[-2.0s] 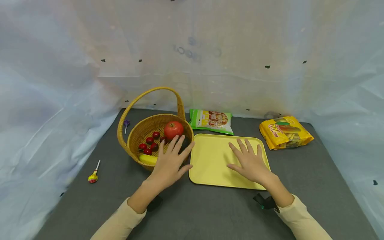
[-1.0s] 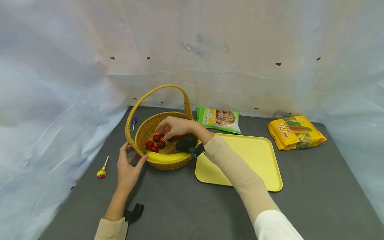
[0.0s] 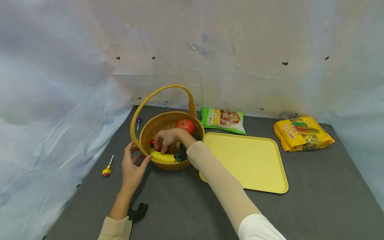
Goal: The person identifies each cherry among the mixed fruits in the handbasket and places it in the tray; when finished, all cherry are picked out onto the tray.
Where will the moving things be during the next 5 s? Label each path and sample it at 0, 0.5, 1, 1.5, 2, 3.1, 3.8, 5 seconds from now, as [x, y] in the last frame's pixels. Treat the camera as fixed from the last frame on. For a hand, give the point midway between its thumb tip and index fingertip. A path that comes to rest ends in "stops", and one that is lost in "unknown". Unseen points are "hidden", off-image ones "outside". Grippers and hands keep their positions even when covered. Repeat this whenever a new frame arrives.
red cherry: [161, 144] [166, 141] [213, 133] [212, 140] stops
red cherry: [161, 138] [161, 138] [161, 138] [161, 138] [161, 138] hidden [159, 140] [230, 140]
right hand: [155, 152] [161, 142] [209, 132] [210, 140] [211, 138] [152, 135] [155, 145] [225, 142]

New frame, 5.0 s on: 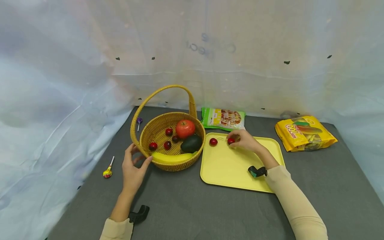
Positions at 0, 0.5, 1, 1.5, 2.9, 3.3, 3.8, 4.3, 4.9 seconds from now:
red cherry: [169, 132] [169, 132] [169, 132] [169, 132] [161, 137] [161, 136] [193, 129] [243, 142] [244, 146]
right hand: [226, 142] [222, 141] [207, 141] [192, 125] [156, 141] [158, 142] [189, 131] [239, 144] [240, 148]

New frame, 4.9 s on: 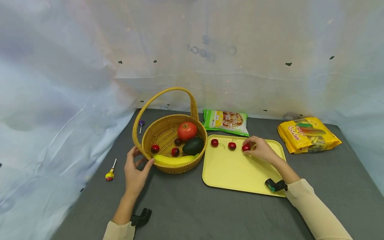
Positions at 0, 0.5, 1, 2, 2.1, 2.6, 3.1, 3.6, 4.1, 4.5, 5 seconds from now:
red cherry: [175, 152] [175, 152] [175, 152] hidden hidden [176, 141] [221, 150] [219, 160] stops
right hand: [242, 150] [244, 138] [201, 128] [169, 157] [170, 158] [173, 145] [215, 151] [215, 163] [213, 166] [202, 143] [161, 144]

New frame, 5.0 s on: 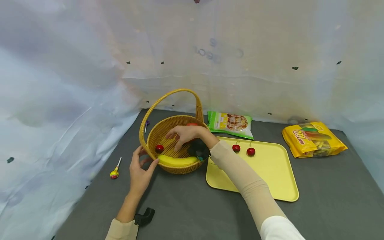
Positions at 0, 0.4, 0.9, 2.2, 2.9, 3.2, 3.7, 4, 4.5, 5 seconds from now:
red cherry: hidden hidden hidden [182, 139] [241, 157] [240, 161] [239, 165] stops
right hand: [166, 144] [164, 149] [167, 152] [178, 142] [237, 158] [236, 163] [235, 167] [221, 150] [162, 135] [156, 146]

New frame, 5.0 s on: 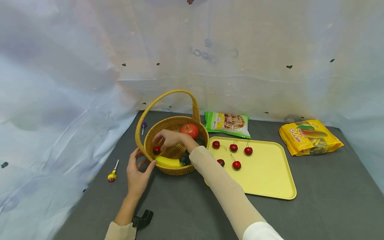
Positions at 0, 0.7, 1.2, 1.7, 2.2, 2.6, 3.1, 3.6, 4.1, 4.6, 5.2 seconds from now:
red cherry: [157, 150] [157, 152] [157, 152] [161, 151] [164, 151] [163, 146] [173, 121] [235, 138] [251, 152] [252, 159] [250, 164]
right hand: [153, 147] [153, 150] [152, 154] [159, 155] [161, 155] [159, 151] [168, 123] [228, 139] [246, 153] [246, 161] [246, 166]

